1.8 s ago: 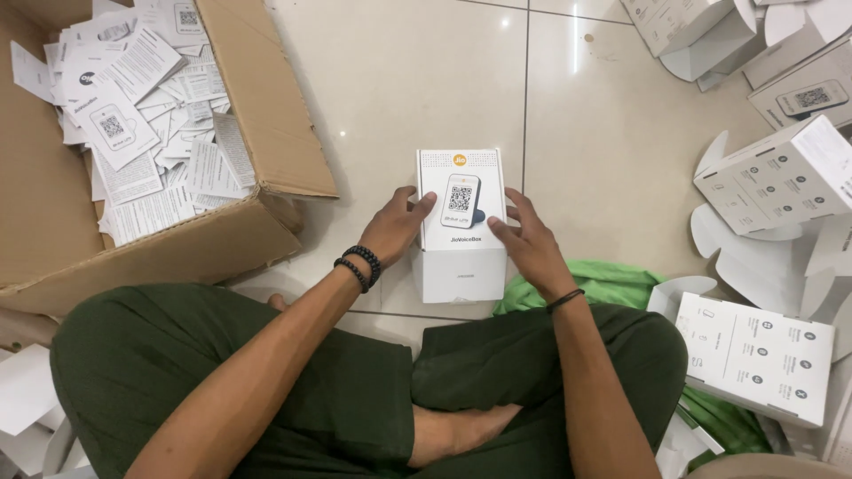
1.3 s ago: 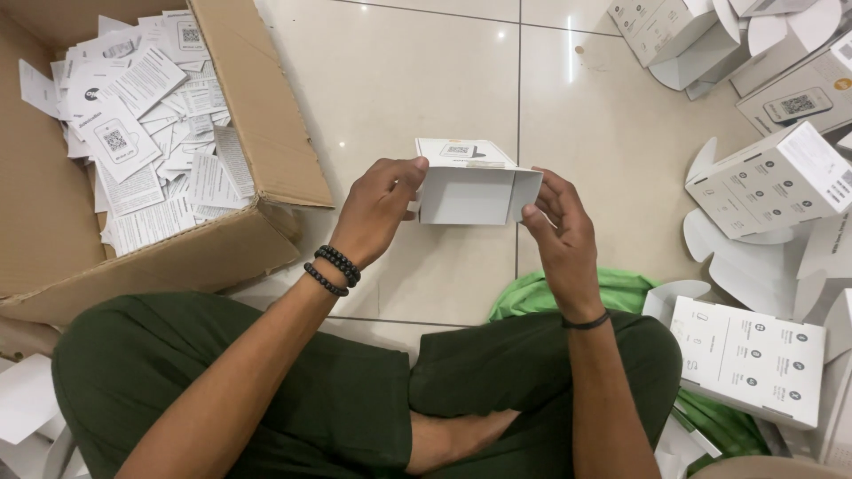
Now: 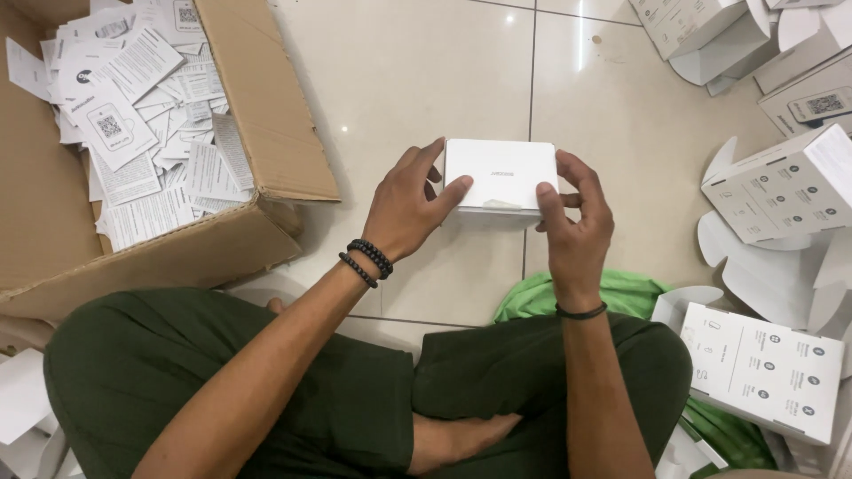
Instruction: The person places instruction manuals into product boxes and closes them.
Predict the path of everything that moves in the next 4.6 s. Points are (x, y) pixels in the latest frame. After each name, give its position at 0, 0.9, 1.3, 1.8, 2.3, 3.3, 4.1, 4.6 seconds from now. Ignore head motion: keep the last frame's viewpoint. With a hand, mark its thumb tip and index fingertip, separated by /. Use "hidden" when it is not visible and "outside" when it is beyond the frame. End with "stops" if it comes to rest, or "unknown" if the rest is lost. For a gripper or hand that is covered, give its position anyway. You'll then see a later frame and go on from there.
white JioVoiceBox product box: (501, 180) (530, 179) (546, 160) outside hidden hidden hidden hidden
white JioVoiceBox product box: (780, 186) (780, 186) (780, 186) (780, 186) (780, 186) (780, 186) (741, 202) (506, 194)
left hand: (468, 184)/(436, 139) (492, 274)/(516, 226) (438, 231)/(441, 165) (436, 266)/(428, 188) (436, 268)/(430, 189) (684, 230)/(693, 199) (670, 191)/(734, 159) (446, 186)/(437, 157)
right hand: (537, 185)/(558, 155) (561, 206)/(576, 190) (557, 195)/(592, 190) (432, 121)/(426, 130) (448, 196)/(447, 161) (732, 257)/(735, 253) (745, 247)/(760, 244) (564, 215)/(580, 202)

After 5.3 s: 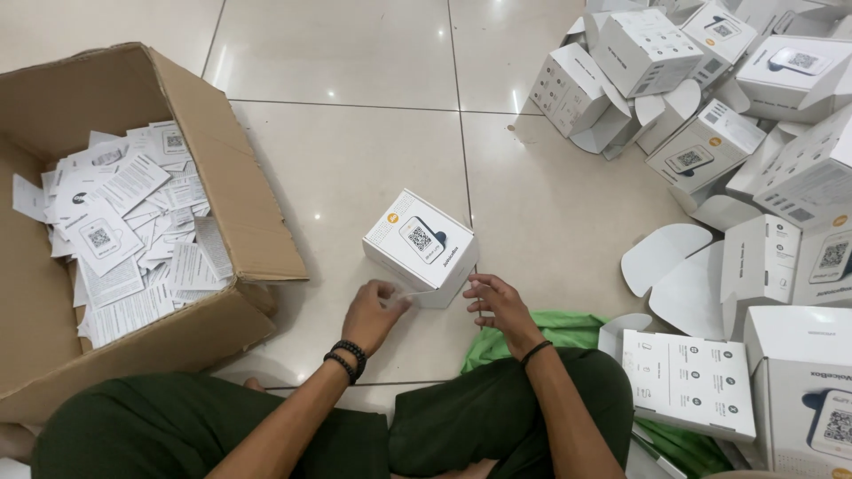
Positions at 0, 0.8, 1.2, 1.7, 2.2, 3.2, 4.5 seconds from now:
white JioVoiceBox product box: (421, 247) (413, 278) (407, 296) (353, 285) stops
instruction manuals with QR code cover: (102, 239) (102, 239) (102, 239) (102, 239) (115, 215) (89, 252) (229, 238)
left hand: (408, 302)/(390, 291) (336, 222)/(348, 200) (267, 223)/(271, 222) (113, 261)/(141, 238) (93, 190)/(76, 188) (12, 234)/(44, 224) (114, 244)/(106, 244)
right hand: (473, 284)/(464, 281) (406, 357)/(401, 331) (379, 373)/(366, 362) (313, 372)/(298, 348) (185, 244)/(200, 200) (169, 246)/(141, 235) (240, 240)/(242, 219)

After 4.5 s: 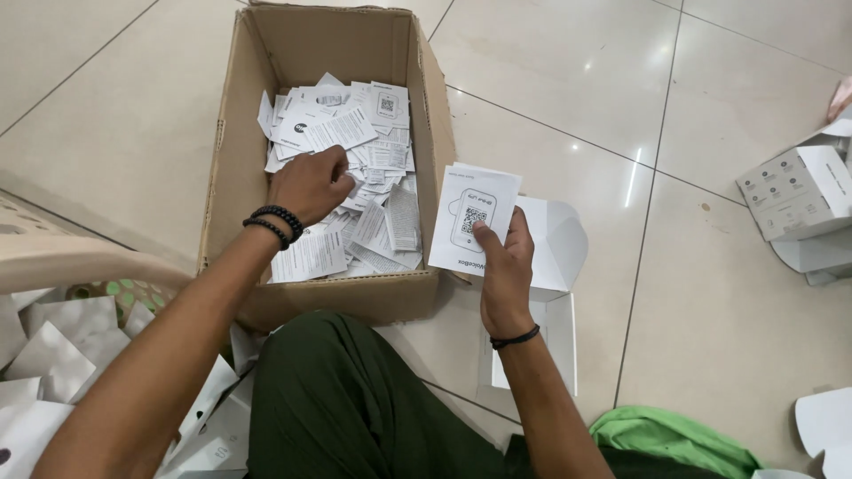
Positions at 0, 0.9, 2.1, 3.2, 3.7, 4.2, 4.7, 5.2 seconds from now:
white JioVoiceBox product box: (546, 306) (546, 306) (546, 306) (546, 306) (546, 306) (535, 317) (533, 314) (521, 328)
instruction manuals with QR code cover: (474, 221) (524, 337) hidden (523, 359) stops
white slotted cardboard insert: hidden hidden hidden outside (599, 368) (533, 329) (522, 325) (510, 344)
left hand: (347, 178)/(338, 175) (521, 255)/(515, 243) (640, 399)/(668, 348) outside (579, 360)/(557, 322) (513, 371)/(493, 332) (498, 357)/(485, 319) (165, 381)/(150, 364)
right hand: (477, 225)/(481, 205) (535, 314)/(559, 282) (677, 411)/(747, 382) outside (648, 425)/(626, 381) (553, 318)/(546, 288) (542, 310)/(535, 301) (332, 362)/(323, 354)

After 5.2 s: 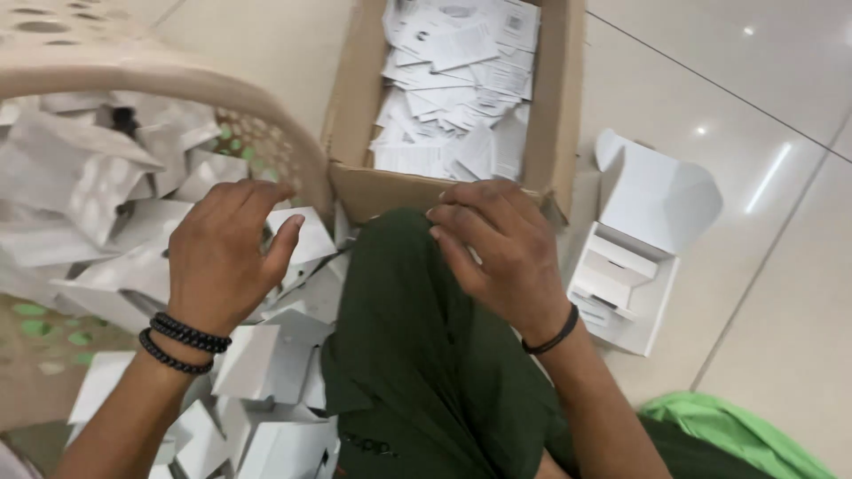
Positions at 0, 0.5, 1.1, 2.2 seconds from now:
white folded cardboard insert with printed icons: hidden (167, 243) (645, 258) (624, 276)
left hand: (295, 214)/(286, 196) (180, 281)/(124, 235) (584, 305)/(658, 259) (573, 285)/(605, 227)
right hand: (441, 231)/(437, 217) (299, 261)/(286, 240) (667, 313)/(713, 197) (626, 318)/(679, 259)

